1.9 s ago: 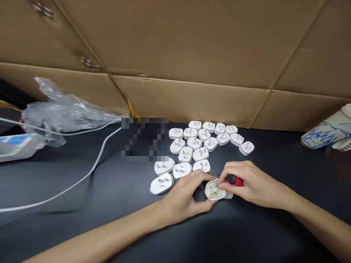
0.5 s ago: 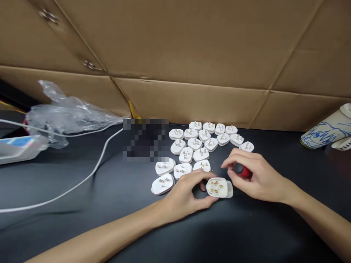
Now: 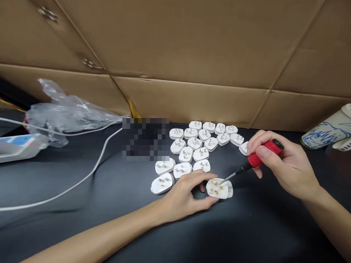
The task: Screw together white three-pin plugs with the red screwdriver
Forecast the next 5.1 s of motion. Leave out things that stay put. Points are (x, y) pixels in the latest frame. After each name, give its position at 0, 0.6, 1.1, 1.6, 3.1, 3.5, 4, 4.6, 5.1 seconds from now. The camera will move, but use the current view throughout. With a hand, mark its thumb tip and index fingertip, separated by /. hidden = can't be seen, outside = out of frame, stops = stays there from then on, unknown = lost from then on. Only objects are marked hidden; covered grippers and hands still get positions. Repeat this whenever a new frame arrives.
red screwdriver: (254, 159) (249, 160) (241, 159) (242, 157) (246, 166) (247, 170) (246, 172) (245, 162) (241, 167)
right hand: (252, 149)/(254, 157) (249, 153)/(248, 156) (239, 157)/(234, 150) (244, 159)/(235, 151) (247, 163)/(246, 168) (247, 168)/(244, 168) (242, 171)/(243, 169) (245, 161)/(244, 163) (249, 171)/(246, 178)

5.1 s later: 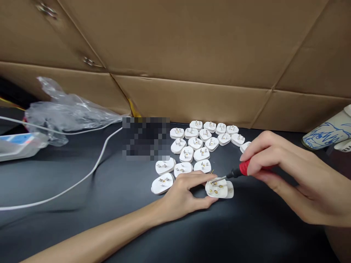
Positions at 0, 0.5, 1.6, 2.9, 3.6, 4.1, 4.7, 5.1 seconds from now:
red screwdriver: (245, 168) (248, 171) (252, 161) (257, 157) (248, 162) (247, 163) (277, 154) (245, 193)
right hand: (252, 172)/(250, 180) (250, 174)/(246, 175) (249, 153)/(250, 155) (251, 159)/(257, 154) (245, 164)/(248, 160) (248, 167)/(250, 162) (263, 160)/(260, 160) (235, 192)/(234, 200)

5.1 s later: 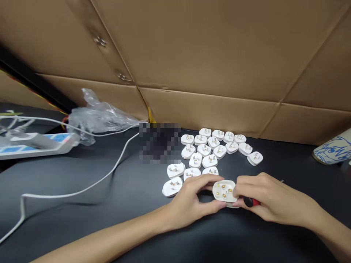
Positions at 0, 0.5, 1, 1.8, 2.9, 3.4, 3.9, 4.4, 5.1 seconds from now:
red screwdriver: (252, 202) (255, 199) (258, 184) (281, 160) (251, 154) (252, 156) (252, 163) (256, 167) (257, 161)
white three-pin plug base: (224, 191) (225, 186) (227, 175) (225, 195) (223, 190) (224, 191) (225, 198) (223, 191) (224, 189)
left hand: (226, 206)/(227, 184) (177, 137)/(176, 135) (219, 190)/(223, 163) (228, 205)/(237, 185) (228, 202)/(230, 190) (231, 202)/(230, 192) (232, 210)/(232, 197) (231, 202)/(231, 192) (230, 198)/(231, 189)
right hand: (243, 201)/(241, 208) (262, 195)/(245, 205) (239, 185)/(241, 190) (257, 150)/(270, 165) (241, 156)/(248, 151) (244, 157)/(249, 149) (250, 155)/(253, 158) (257, 167)/(261, 169) (259, 164)/(256, 163)

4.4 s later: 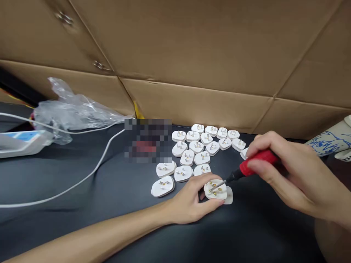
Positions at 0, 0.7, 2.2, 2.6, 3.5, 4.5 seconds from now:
red screwdriver: (249, 167) (251, 160) (254, 174) (257, 175) (256, 183) (256, 171)
right hand: (250, 166)/(254, 169) (253, 164)/(249, 163) (256, 167)/(256, 178) (260, 177)/(260, 181) (261, 196)/(257, 201) (256, 173)/(262, 175)

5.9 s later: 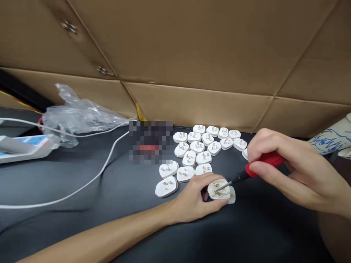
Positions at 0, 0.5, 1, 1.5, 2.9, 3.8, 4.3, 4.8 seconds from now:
red screwdriver: (254, 168) (251, 168) (254, 170) (293, 155) (252, 167) (229, 186) (221, 189) (230, 189)
left hand: (226, 199)/(227, 189) (225, 200)/(227, 189) (226, 200)/(227, 187) (226, 201)/(227, 187) (225, 199)/(227, 182) (220, 201)/(220, 191) (219, 200)/(217, 195) unknown
right hand: (254, 172)/(254, 174) (253, 175)/(249, 170) (248, 175)/(246, 161) (285, 154)/(290, 119) (240, 174)/(241, 179) (219, 186)/(221, 192) (219, 191)/(217, 195) (234, 186)/(221, 193)

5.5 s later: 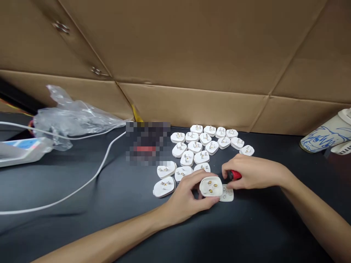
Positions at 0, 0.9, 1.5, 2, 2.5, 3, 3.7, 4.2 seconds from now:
red screwdriver: (234, 175) (226, 192) (234, 193) (256, 162) (247, 168) (228, 192) (229, 195) (231, 196)
white three-pin plug base: (211, 187) (214, 195) (214, 194) (215, 188) (216, 188) (215, 191) (214, 192) (212, 192)
small white cord clamp: hidden hidden (208, 189) (234, 164) (226, 172) hidden hidden hidden
left hand: (217, 197)/(219, 181) (221, 206)/(216, 199) (221, 209)/(218, 198) (215, 199)/(222, 180) (218, 199)/(222, 179) (218, 200)/(219, 194) (219, 200)/(216, 198) unknown
right hand: (230, 185)/(229, 183) (224, 184)/(208, 197) (222, 176)/(221, 191) (234, 168)/(234, 169) (228, 176)/(226, 176) (233, 183)/(215, 196) (228, 182)/(211, 196) (219, 186)/(211, 195)

